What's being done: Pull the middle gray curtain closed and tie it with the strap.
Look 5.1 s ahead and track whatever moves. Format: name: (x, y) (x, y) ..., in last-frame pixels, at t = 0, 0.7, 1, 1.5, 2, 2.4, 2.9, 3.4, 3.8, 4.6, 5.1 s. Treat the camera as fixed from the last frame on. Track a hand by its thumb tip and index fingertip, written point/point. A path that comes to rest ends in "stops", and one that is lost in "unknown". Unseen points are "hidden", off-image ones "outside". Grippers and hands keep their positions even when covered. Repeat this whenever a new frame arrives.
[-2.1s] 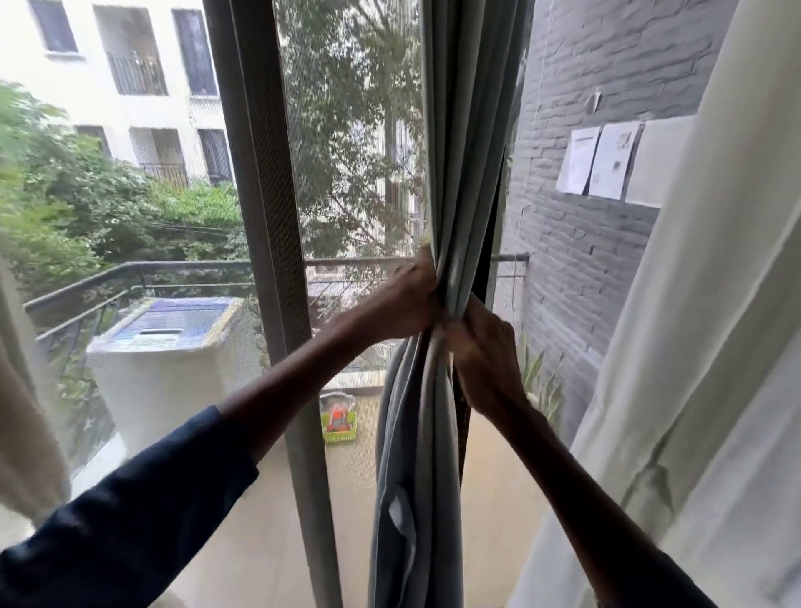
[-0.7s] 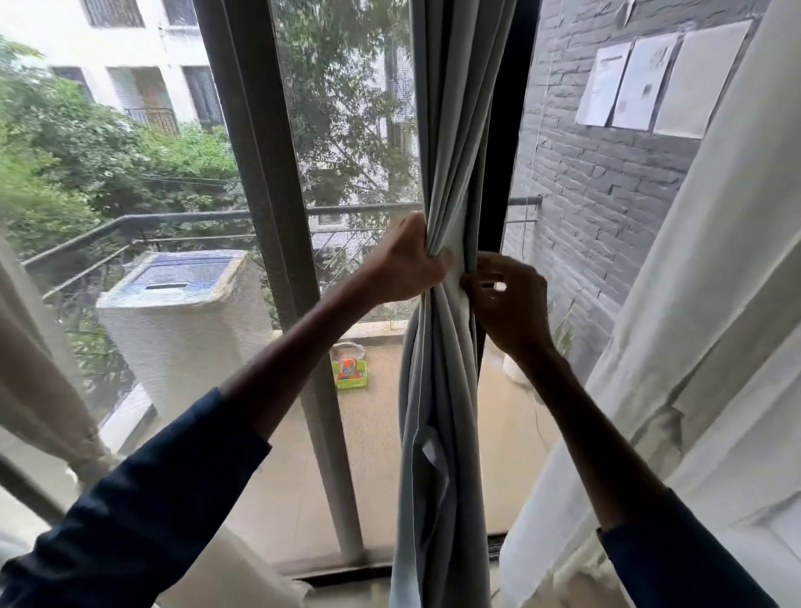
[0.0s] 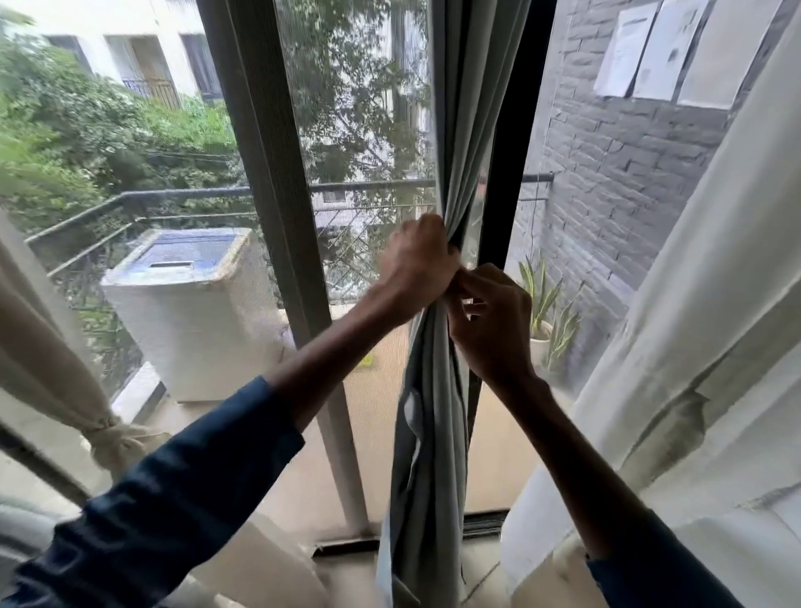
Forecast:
gray curtain: (448, 270) (445, 310) (436, 327) (433, 341) (439, 336) (427, 336) (425, 336) (428, 340) (428, 341) (421, 335) (426, 327)
gray fabric tie strap: (414, 426) (414, 426) (414, 426) (414, 426) (427, 418) (426, 418) (426, 424) (450, 462) (472, 412) (422, 406) (375, 432)
left hand: (446, 241)/(441, 243) (466, 285)/(437, 320) (442, 330)/(419, 347) (437, 345)/(422, 365) (432, 367)/(425, 357) (424, 364)/(418, 356) (420, 362)/(416, 361) (424, 366)/(417, 365) (432, 363)/(415, 375) (425, 373)/(418, 378) (429, 359)/(413, 365)
right hand: (450, 282)/(441, 269) (426, 349)/(445, 326) (415, 391)/(430, 357) (430, 399)/(442, 372) (434, 415)/(433, 408) (429, 413)/(438, 397) (437, 437)/(438, 408) (430, 419)/(439, 434) (490, 410)/(494, 403) (428, 377)/(416, 376) (413, 408)/(419, 405)

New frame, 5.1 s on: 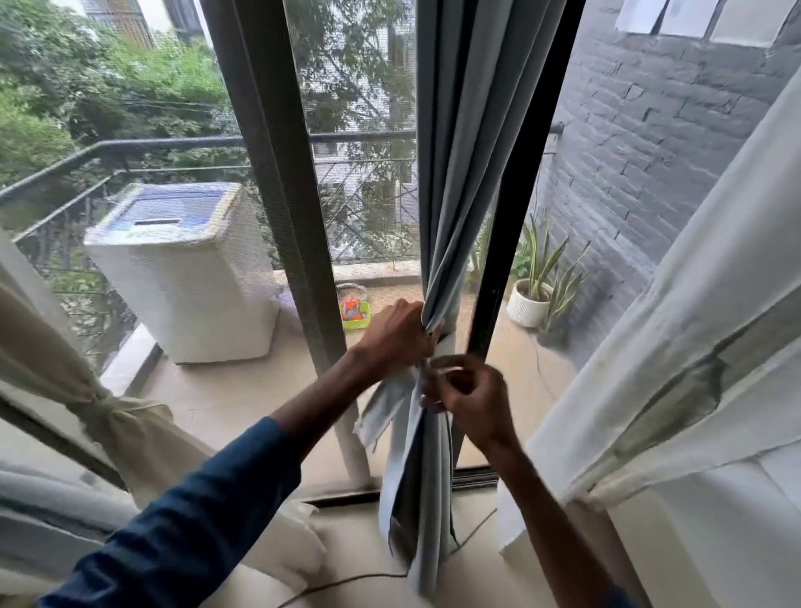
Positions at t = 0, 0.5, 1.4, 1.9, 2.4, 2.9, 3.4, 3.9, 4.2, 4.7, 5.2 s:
gray curtain: (441, 288) (434, 284) (438, 303) (426, 302) (419, 301) (433, 317) (433, 311) (438, 312) (437, 314) (432, 313) (450, 306)
gray fabric tie strap: (390, 399) (430, 374) (443, 366) (439, 361) (424, 362) (426, 387) (429, 374) (438, 366) (440, 366) (425, 374) (442, 354)
left hand: (444, 322)/(426, 329) (427, 320)/(413, 327) (447, 348)/(429, 353) (429, 359)/(426, 354) (431, 362)/(430, 356) (434, 382)/(422, 380) (439, 358)/(436, 354) (435, 349)/(434, 358) (440, 348)/(433, 360) (423, 340)/(407, 358) (446, 357)/(422, 321)
right hand: (427, 373)/(433, 370) (418, 370)/(417, 362) (468, 333)/(469, 331) (483, 354)/(477, 350) (442, 341)/(435, 326) (454, 387)/(438, 378) (461, 378)/(442, 374) (444, 395)/(440, 391) (441, 382)/(442, 384) (436, 409)/(433, 414) (456, 388)/(448, 390)

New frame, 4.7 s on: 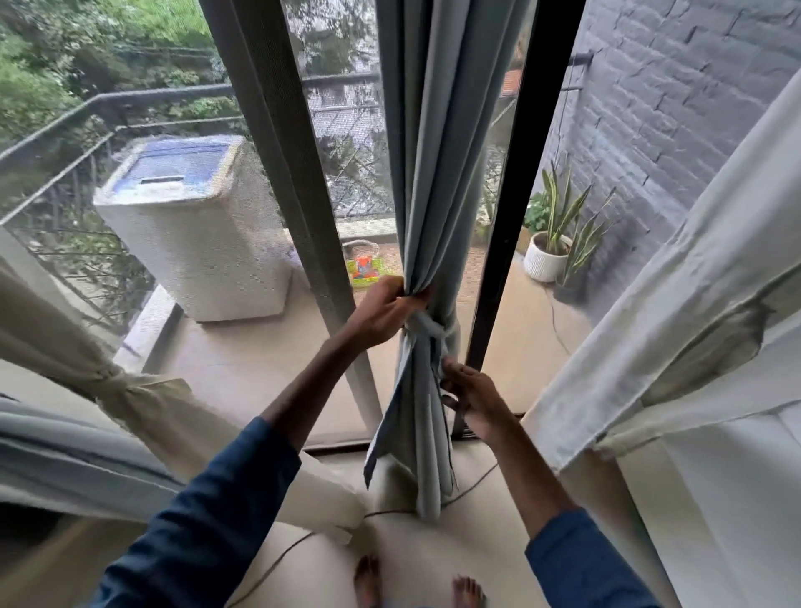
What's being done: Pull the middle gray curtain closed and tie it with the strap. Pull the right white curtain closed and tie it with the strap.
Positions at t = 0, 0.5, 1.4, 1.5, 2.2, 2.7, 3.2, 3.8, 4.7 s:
gray fabric tie strap: (429, 328) (446, 308) (487, 324) hidden hidden hidden hidden hidden hidden
left hand: (426, 294)/(411, 313) (451, 312)/(426, 275) (693, 265)/(665, 271) (750, 218)/(719, 230) unknown
right hand: (442, 363)/(438, 368) (463, 343)/(455, 345) (744, 253)/(732, 237) outside unknown

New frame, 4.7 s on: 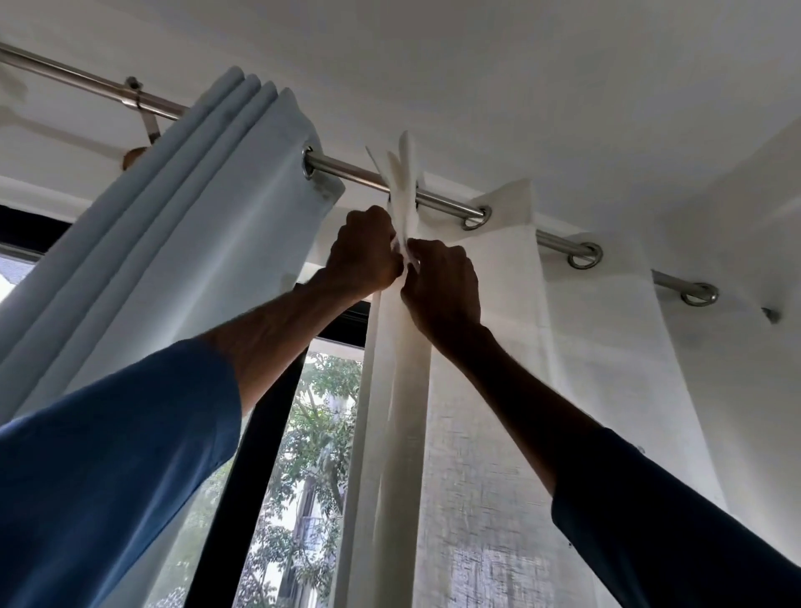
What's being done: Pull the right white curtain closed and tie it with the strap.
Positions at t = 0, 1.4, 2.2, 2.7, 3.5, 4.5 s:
white sheer curtain: (488, 401) (461, 406) (507, 445) (540, 437) (507, 418) (466, 438)
left hand: (403, 263)/(382, 262) (371, 261)/(354, 257) (418, 259)/(401, 275) (426, 288)/(412, 267) (418, 285)/(407, 266) (431, 299)/(411, 292)
right hand: (416, 262)/(407, 253) (456, 273)/(462, 280) (417, 286)/(422, 303) (503, 307)/(513, 300) (511, 308)/(515, 314) (436, 307)/(448, 310)

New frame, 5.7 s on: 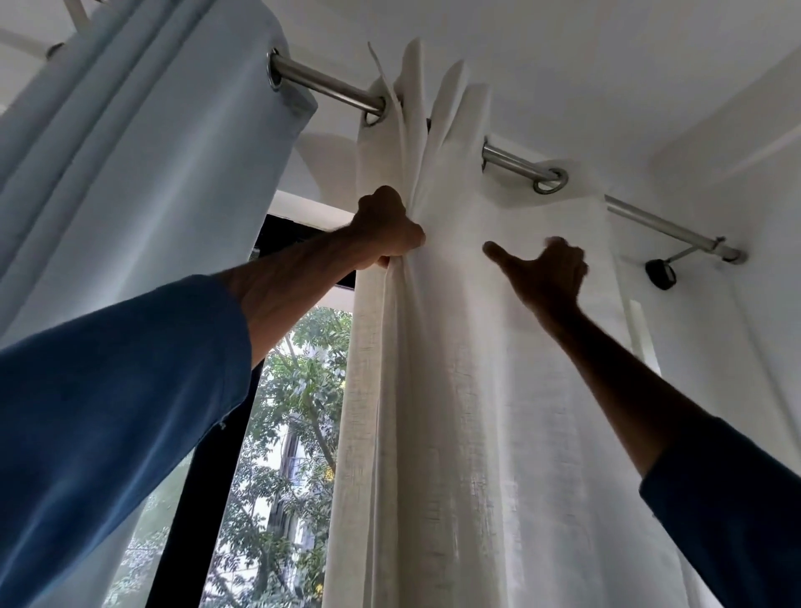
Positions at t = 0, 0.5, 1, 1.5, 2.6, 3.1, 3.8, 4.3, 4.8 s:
white sheer curtain: (476, 351) (467, 347) (460, 343) (409, 351) (407, 499) (411, 542) outside outside outside
left hand: (426, 237)/(402, 220) (418, 237)/(392, 223) (420, 240)/(393, 219) (399, 236)/(382, 232) (434, 353)/(409, 389) (432, 388)/(392, 354) (395, 445)/(365, 410) outside outside
right hand: (486, 249)/(537, 253) (497, 260)/(513, 258) (523, 271)/(546, 269) (424, 228)/(432, 234) (394, 419)/(391, 424) (421, 387)/(391, 390) (398, 479)/(403, 466) outside outside

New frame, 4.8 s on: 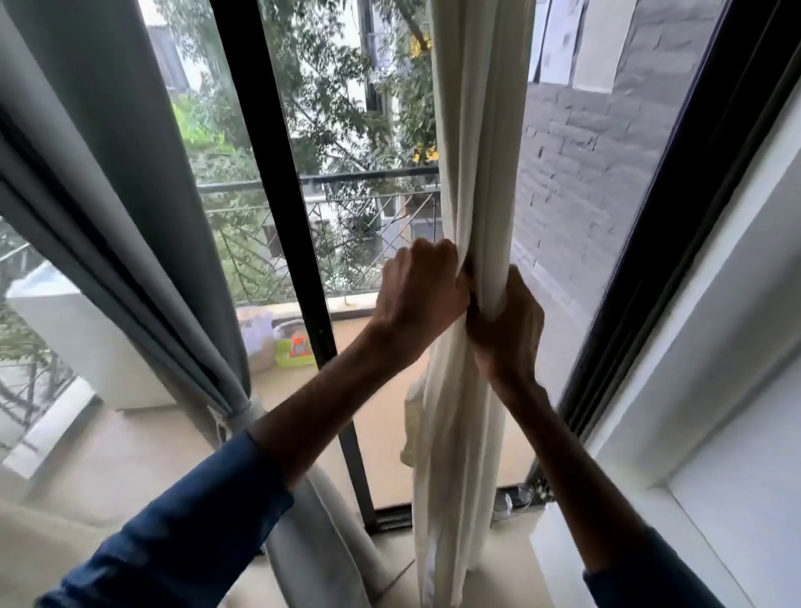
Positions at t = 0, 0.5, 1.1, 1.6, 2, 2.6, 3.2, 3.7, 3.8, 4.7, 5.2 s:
white sheer curtain: (469, 301) (475, 322) (466, 311) (447, 315) (435, 334) (447, 327) (434, 320) (437, 319) (439, 320) (445, 305) (439, 311)
white fabric tie strap: (412, 426) (412, 426) (412, 426) (412, 426) (412, 426) (391, 391) (360, 435) (385, 423) (397, 437) (431, 404) (458, 380)
left hand: (466, 261)/(440, 271) (483, 341)/(471, 335) (469, 339)/(455, 342) (430, 349)/(422, 361) (425, 365)/(413, 382) (423, 402)/(419, 387) (405, 376)/(409, 389) (426, 397)/(415, 390) (426, 392)/(418, 386) (437, 354)/(429, 349) (438, 360)/(427, 361)
right hand: (472, 281)/(485, 289) (460, 389)/(479, 345) (469, 354)/(471, 361) (437, 367)/(433, 378) (419, 376)/(426, 393) (431, 367)/(446, 395) (425, 367)/(438, 394) (420, 369)/(437, 381) (422, 370)/(440, 387) (431, 394)/(441, 388) (479, 378)/(480, 372)

